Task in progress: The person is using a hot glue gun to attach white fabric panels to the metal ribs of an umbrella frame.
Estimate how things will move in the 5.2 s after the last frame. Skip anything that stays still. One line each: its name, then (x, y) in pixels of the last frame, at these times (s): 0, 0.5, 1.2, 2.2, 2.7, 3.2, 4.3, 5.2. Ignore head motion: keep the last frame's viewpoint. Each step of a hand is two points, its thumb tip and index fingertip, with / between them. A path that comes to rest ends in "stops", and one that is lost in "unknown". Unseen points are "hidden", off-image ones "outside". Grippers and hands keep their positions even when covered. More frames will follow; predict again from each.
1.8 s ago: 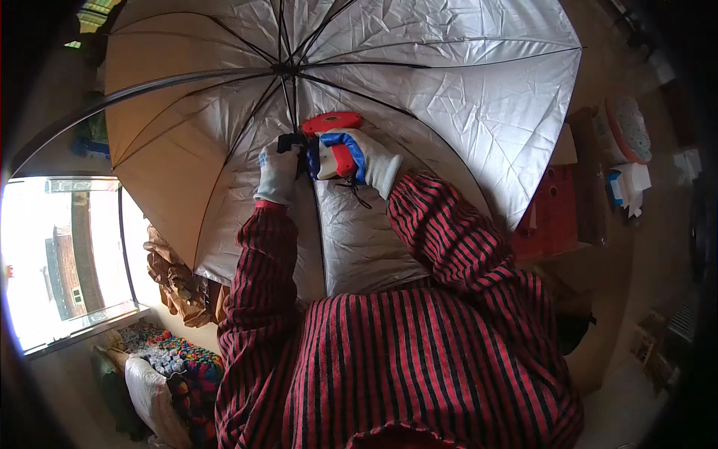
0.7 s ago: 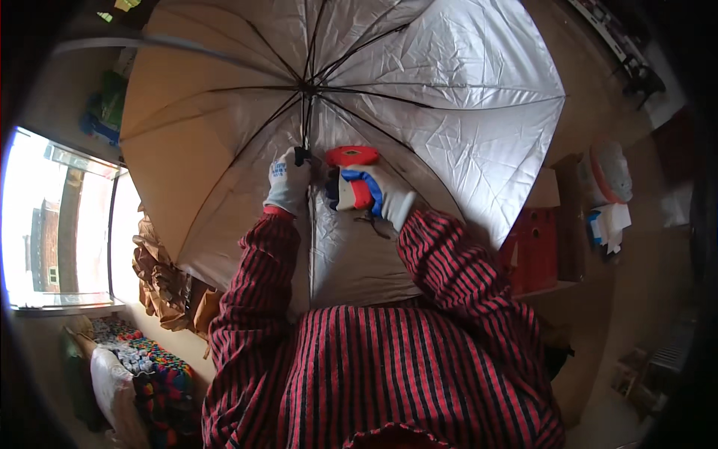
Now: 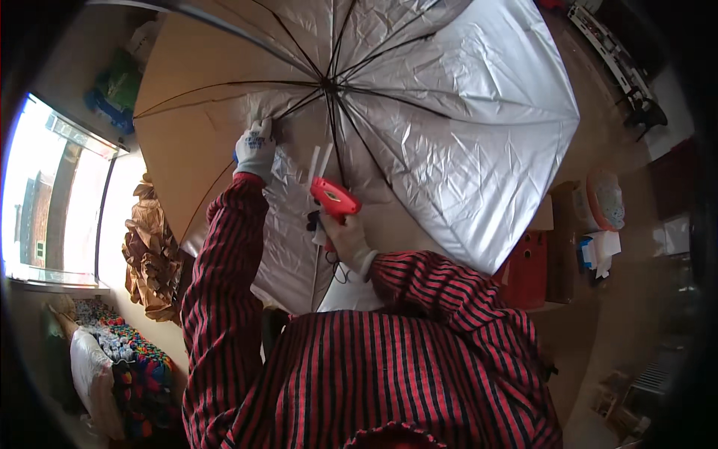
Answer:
open silver umbrella: (339, 103) (337, 97) (320, 112) (333, 113) (331, 114) (314, 115) (308, 117) (307, 113)
red tagging gun with yellow label: (335, 199) (419, 161) (406, 152) (335, 162) (337, 161) (335, 159) (330, 159) (328, 153)
left hand: (269, 135)/(268, 122) (327, 191)/(309, 168) (302, 195)/(296, 182) (307, 162)/(302, 160) (306, 161)/(301, 157) (286, 162)/(287, 164) stops
right hand: (322, 213)/(325, 208) (401, 156)/(398, 152) (391, 155)/(392, 150) (326, 170)/(328, 171) (324, 173)/(325, 182) (328, 168)/(320, 172) (325, 168)/(315, 175) (312, 174)/(308, 180)

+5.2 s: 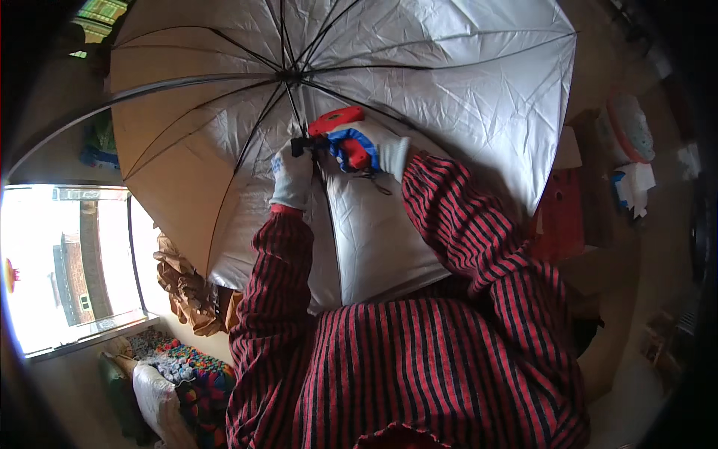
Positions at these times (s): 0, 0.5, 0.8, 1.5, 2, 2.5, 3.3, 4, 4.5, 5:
open silver umbrella: (310, 94) (290, 64) (295, 46) (289, 20) (290, 24) (295, 32) (289, 30) (295, 32) (294, 35) (287, 37)
red tagging gun with yellow label: (338, 122) (308, 144) (310, 128) (297, 112) (371, 75) (414, 33) (318, 63) (308, 62) (313, 66) (314, 56)
left hand: (307, 148)/(307, 149) (247, 108)/(239, 103) (247, 92)/(241, 88) (216, 79)/(208, 63) (319, 123)/(287, 105) (309, 128)/(290, 110) (285, 115)/(284, 101) (286, 87)/(283, 86) (281, 87)/(279, 85) (274, 91)/(278, 89)
right hand: (328, 148)/(326, 154) (309, 160)/(302, 165) (306, 149)/(305, 145) (285, 134)/(284, 124) (346, 98)/(357, 87) (397, 37)/(399, 31) (308, 82)/(307, 84) (297, 77)/(301, 89) (300, 78)/(304, 91) (311, 73)/(305, 79)

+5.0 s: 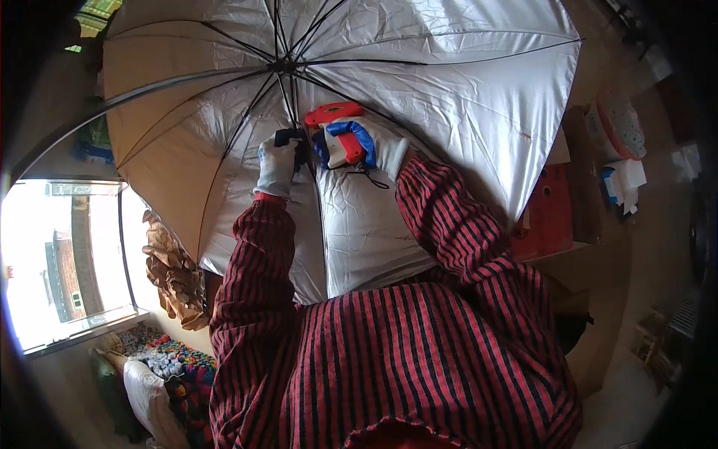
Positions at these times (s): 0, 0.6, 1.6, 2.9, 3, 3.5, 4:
open silver umbrella: (305, 85) (310, 84) (305, 86) (311, 87) (310, 86) (293, 53) (309, 73)
red tagging gun with yellow label: (334, 117) (331, 125) (334, 129) (333, 121) (333, 121) (327, 121) (344, 129)
left hand: (295, 139)/(298, 136) (300, 139)/(298, 136) (295, 142)/(293, 140) (308, 144)/(307, 140) (309, 141)/(307, 137) (239, 108)/(233, 94) (290, 142)/(264, 132)
right hand: (332, 134)/(326, 137) (321, 139)/(323, 145) (332, 140)/(322, 142) (320, 138)/(314, 142) (322, 132)/(317, 138) (318, 136)/(310, 139) (330, 144)/(335, 133)

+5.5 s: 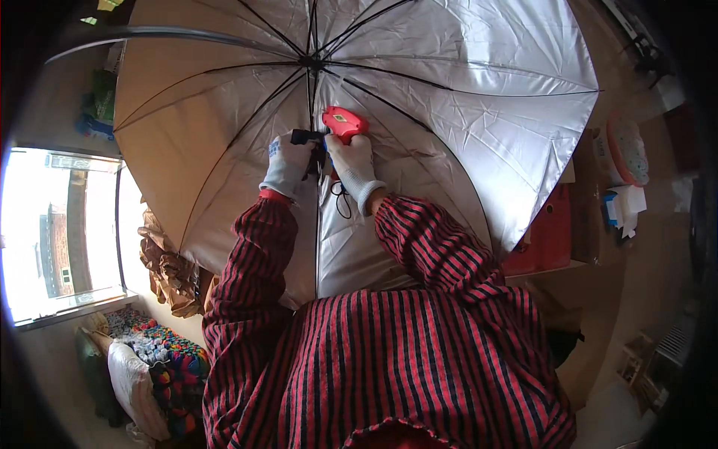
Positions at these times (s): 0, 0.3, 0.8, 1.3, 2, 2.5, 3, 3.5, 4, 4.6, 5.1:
open silver umbrella: (328, 83) (331, 85) (327, 87) (327, 88) (318, 94) (319, 96) (320, 97) (335, 54) (305, 64) (318, 68) (316, 68)
red tagging gun with yellow label: (344, 123) (338, 131) (336, 136) (345, 132) (341, 127) (342, 129) (337, 132) (337, 123) (361, 109) (416, 105) (402, 99)
left hand: (316, 141)/(312, 140) (309, 143)/(306, 139) (310, 142)/(305, 144) (306, 143)/(304, 142) (301, 148)/(300, 148) (304, 149)/(301, 151) (313, 149)/(307, 147) (273, 93)/(267, 87) (236, 103)/(230, 92) (334, 159)/(308, 142) (297, 156)/(286, 142)
right hand: (331, 137)/(335, 147) (326, 141)/(332, 143) (323, 149)/(327, 153) (341, 135)/(334, 141) (337, 143)/(332, 150) (327, 159)/(328, 158) (325, 143)/(324, 149) (327, 130)/(316, 133) (345, 124)/(350, 113) (392, 106)/(395, 96) (383, 108)/(390, 99)

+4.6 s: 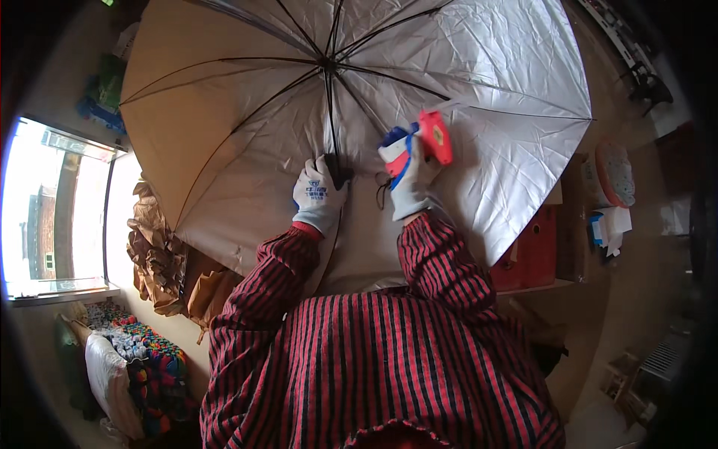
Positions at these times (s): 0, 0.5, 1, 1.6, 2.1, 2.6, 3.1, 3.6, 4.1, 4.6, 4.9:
open silver umbrella: (342, 88) (339, 86) (350, 94) (355, 102) (345, 104) (344, 108) (341, 109) (338, 109) (319, 109) (322, 122) (324, 127)
red tagging gun with yellow label: (433, 139) (421, 133) (365, 137) (363, 151) (365, 147) (368, 147) (358, 145) (364, 158) (475, 178) (535, 247) (528, 262)
left hand: (345, 179)/(322, 159) (307, 171)/(297, 156) (327, 147)/(326, 139) (333, 154)/(323, 155) (323, 152)/(316, 151) (324, 158)/(323, 156) (325, 159)/(325, 158) (323, 158)/(322, 157) (308, 166)/(303, 160) (304, 171)/(303, 167) (305, 178)/(305, 173)
right hand: (411, 138)/(414, 127) (403, 138)/(410, 130) (349, 147)/(350, 153) (353, 160)/(354, 163) (356, 151)/(348, 151) (365, 155)/(354, 158) (340, 161)/(338, 165) (361, 161)/(353, 164) (482, 192)/(463, 186) (528, 253)/(526, 251) (520, 255)/(537, 251)

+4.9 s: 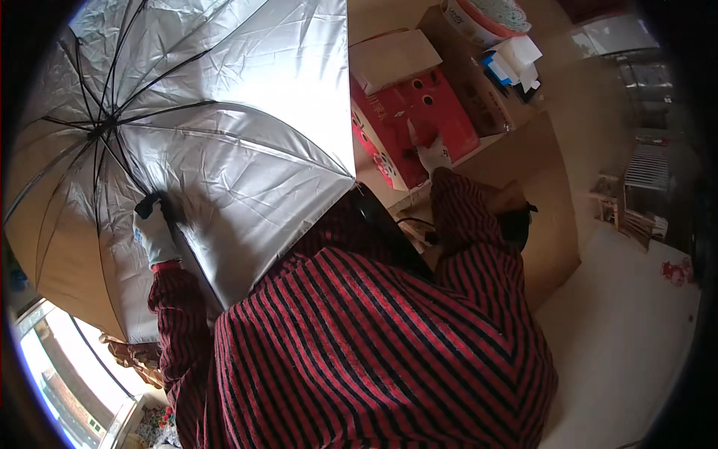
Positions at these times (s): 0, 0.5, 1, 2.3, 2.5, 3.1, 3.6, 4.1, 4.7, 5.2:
open silver umbrella: (144, 137) (148, 130) (156, 133) (143, 132) (148, 124) (155, 121) stops
red tagging gun with yellow label: (435, 144) (444, 126) (438, 148) stops
red tagging gun with white label: (407, 131) (407, 131) (406, 122) (152, 170) (185, 176) (197, 185) (198, 186) (199, 182) stops
left hand: (155, 200)/(154, 195) (156, 193)/(155, 188) (163, 189)/(161, 187) (151, 161)/(149, 162) (157, 159)/(153, 161) (162, 159)/(162, 165) (163, 160)/(162, 164) (165, 164)/(165, 172) stops
right hand: (422, 140)/(440, 128) (439, 129)/(457, 118) (396, 131)/(405, 124) (180, 170)/(181, 153) (183, 186)/(189, 181) (196, 203)/(201, 200) (198, 206)/(201, 202) (196, 198)/(201, 194) (198, 200)/(201, 189) (197, 191)/(202, 190)

